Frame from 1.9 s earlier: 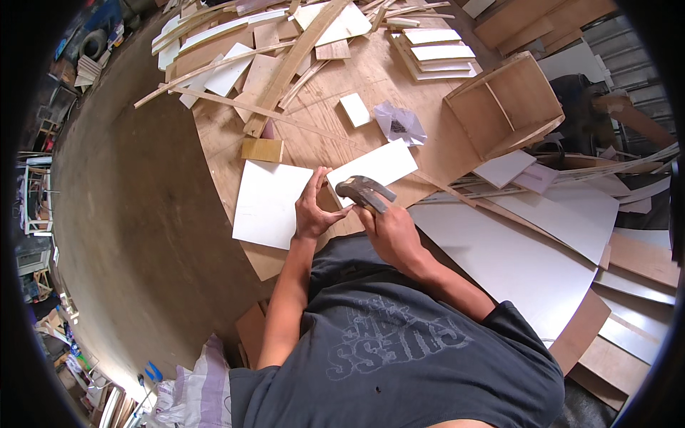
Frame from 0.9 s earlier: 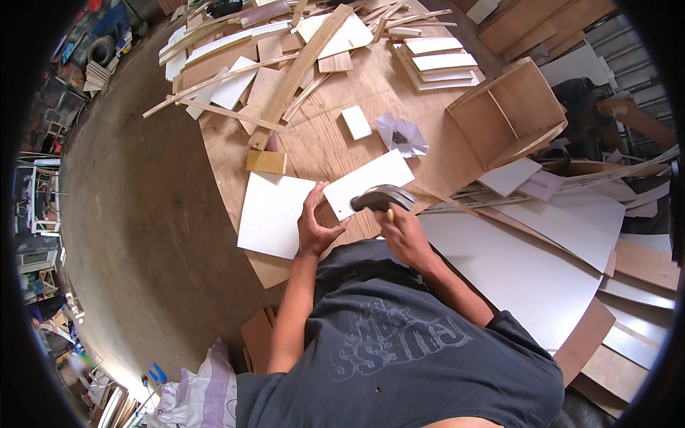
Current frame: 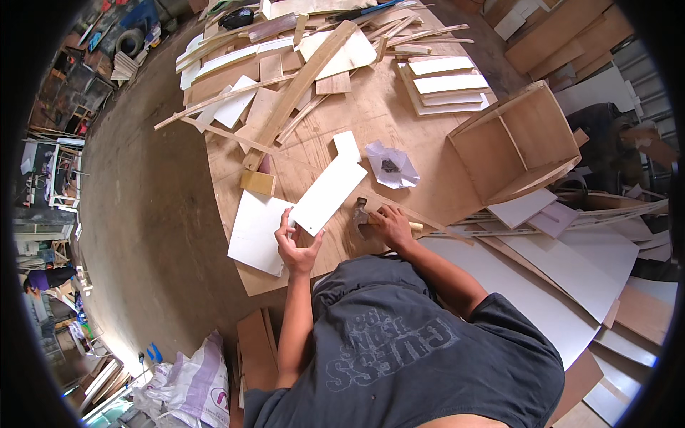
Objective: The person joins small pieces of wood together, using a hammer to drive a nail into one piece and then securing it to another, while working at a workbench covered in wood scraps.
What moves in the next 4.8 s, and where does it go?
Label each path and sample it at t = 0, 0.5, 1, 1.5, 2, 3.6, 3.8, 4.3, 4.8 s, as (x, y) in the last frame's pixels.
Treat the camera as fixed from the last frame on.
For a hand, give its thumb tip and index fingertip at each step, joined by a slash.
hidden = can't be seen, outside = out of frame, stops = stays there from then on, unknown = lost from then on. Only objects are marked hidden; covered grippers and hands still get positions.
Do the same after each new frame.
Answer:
L-shaped white board assembly: (327, 196) (343, 191) (346, 190) (333, 202) (331, 208) (331, 210) (333, 210) (335, 210) (329, 216)
left hand: (323, 231)/(293, 228) (338, 229)/(313, 231) (341, 228)/(318, 232) (326, 238)/(302, 245) (295, 233)/(291, 210) (297, 230)/(304, 216) (300, 230)/(305, 217) (296, 225)/(292, 211) (322, 250)/(293, 221)
right hand: (376, 225)/(372, 213) (394, 171)/(392, 166) (394, 167)/(395, 171) (387, 158)/(379, 164) (356, 174)/(376, 188) (352, 172)/(371, 183) (353, 170)/(375, 182) (360, 174)/(381, 191) (373, 177)/(376, 193)

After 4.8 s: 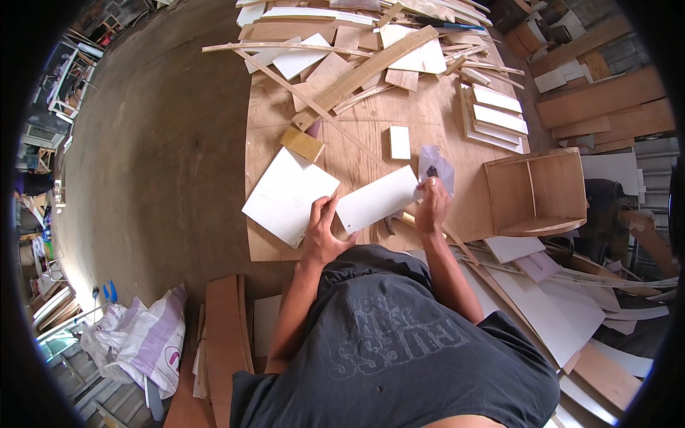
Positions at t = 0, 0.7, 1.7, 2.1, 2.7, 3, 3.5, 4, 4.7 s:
L-shaped white board assembly: (376, 200) (387, 192) (389, 195) (391, 193) (389, 189) stops
left hand: (356, 232)/(337, 194) (356, 230)/(336, 188) (353, 231)/(342, 194) (357, 230)/(342, 196) (351, 219)/(344, 201) (349, 211)/(342, 200) (344, 213)/(340, 206) (337, 215)/(334, 199) (339, 209)/(334, 207)
right hand: (431, 178)/(423, 193) (364, 197)/(359, 195) (346, 205)/(348, 204) (349, 202)/(346, 195) (351, 199)/(346, 191) (349, 201)/(354, 195) (347, 210)/(347, 202) (345, 201)/(344, 195) (344, 205)/(339, 200)

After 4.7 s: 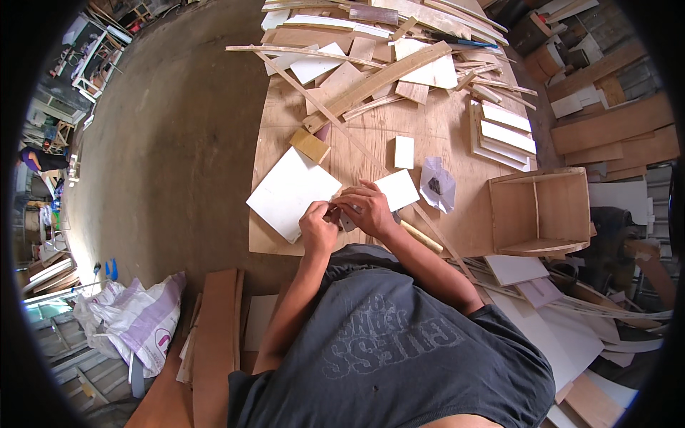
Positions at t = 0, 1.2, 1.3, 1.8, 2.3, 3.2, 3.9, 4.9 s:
claw hammer with wooden handle: (414, 231) (414, 231) (414, 231) (404, 228) (426, 250) (343, 209) stops
L-shaped white board assembly: (386, 193) (371, 201) (373, 202) (371, 201) (374, 201) (381, 195) stops
right hand: (341, 206)/(337, 200) (397, 208)/(401, 201) (410, 229)/(415, 219) (405, 241)/(409, 229) (416, 263)/(420, 251) (355, 226)/(368, 219) (355, 228)/(368, 220) (357, 230)/(372, 225)

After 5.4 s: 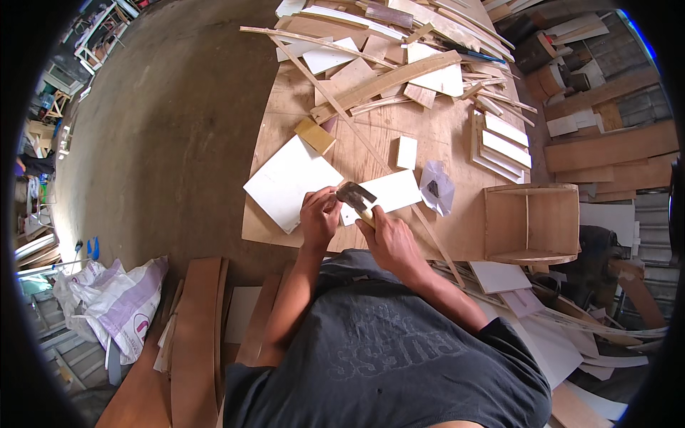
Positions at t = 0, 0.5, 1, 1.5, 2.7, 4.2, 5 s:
left hand: (341, 200)/(337, 198) (340, 201)/(338, 196) (340, 203)/(338, 194) (350, 210)/(337, 185) (352, 207)/(333, 182) stops

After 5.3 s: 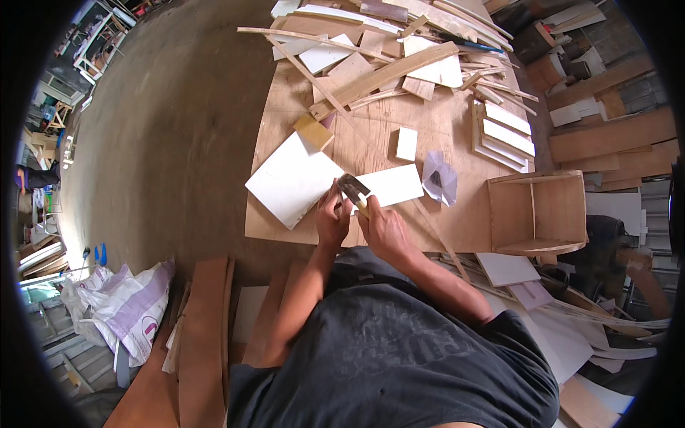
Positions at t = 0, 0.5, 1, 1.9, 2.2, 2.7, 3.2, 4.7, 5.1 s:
claw hammer with wooden handle: (355, 194) (360, 192) (362, 188) (364, 193) (387, 195) (423, 206) (457, 200) (466, 209) (466, 209)
L-shaped white board assembly: (385, 186) (387, 187) (390, 188) (389, 190) (371, 195) (376, 183) (346, 175) (333, 200) (338, 209)
left hand: (350, 198)/(336, 180) (349, 199)/(334, 182) (346, 200)/(331, 183) (345, 199)/(333, 184) (343, 198)/(335, 179) (363, 212)/(356, 184) (338, 191)/(337, 173) (324, 212)/(317, 189) (322, 216)/(317, 187)
right hand: (360, 215)/(372, 206) (361, 216)/(372, 209) (359, 209)/(370, 201) (360, 213)/(372, 206) (382, 214)/(392, 205) (413, 218)/(417, 216) (459, 216)/(465, 207) (377, 211)/(384, 192) (367, 220)/(381, 201)

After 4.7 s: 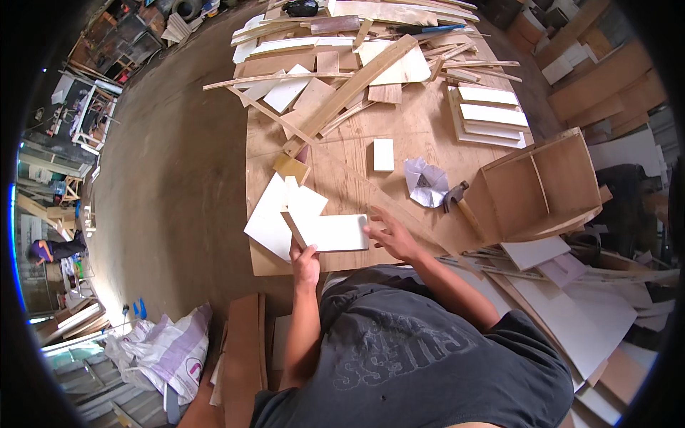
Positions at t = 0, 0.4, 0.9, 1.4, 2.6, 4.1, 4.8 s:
L-shaped white board assembly: (324, 230) (334, 236) (349, 224) (345, 224) (349, 222) (347, 224) (315, 226)
small white-faced plywood panel: (311, 100) (311, 100) (311, 100) (311, 100) (312, 105) (387, 215) (365, 227)
left hand: (316, 244)/(306, 223) (318, 247)/(307, 221) (337, 230)/(321, 210) (318, 232)/(307, 201) (299, 115)/(278, 91) (331, 236)/(316, 205) (283, 246)/(270, 222)
right hand: (367, 231)/(373, 209) (365, 240)/(375, 218) (375, 222)/(382, 207) (377, 232)/(380, 222) (315, 101)/(323, 84) (390, 243)/(408, 202) (372, 250)/(374, 209)

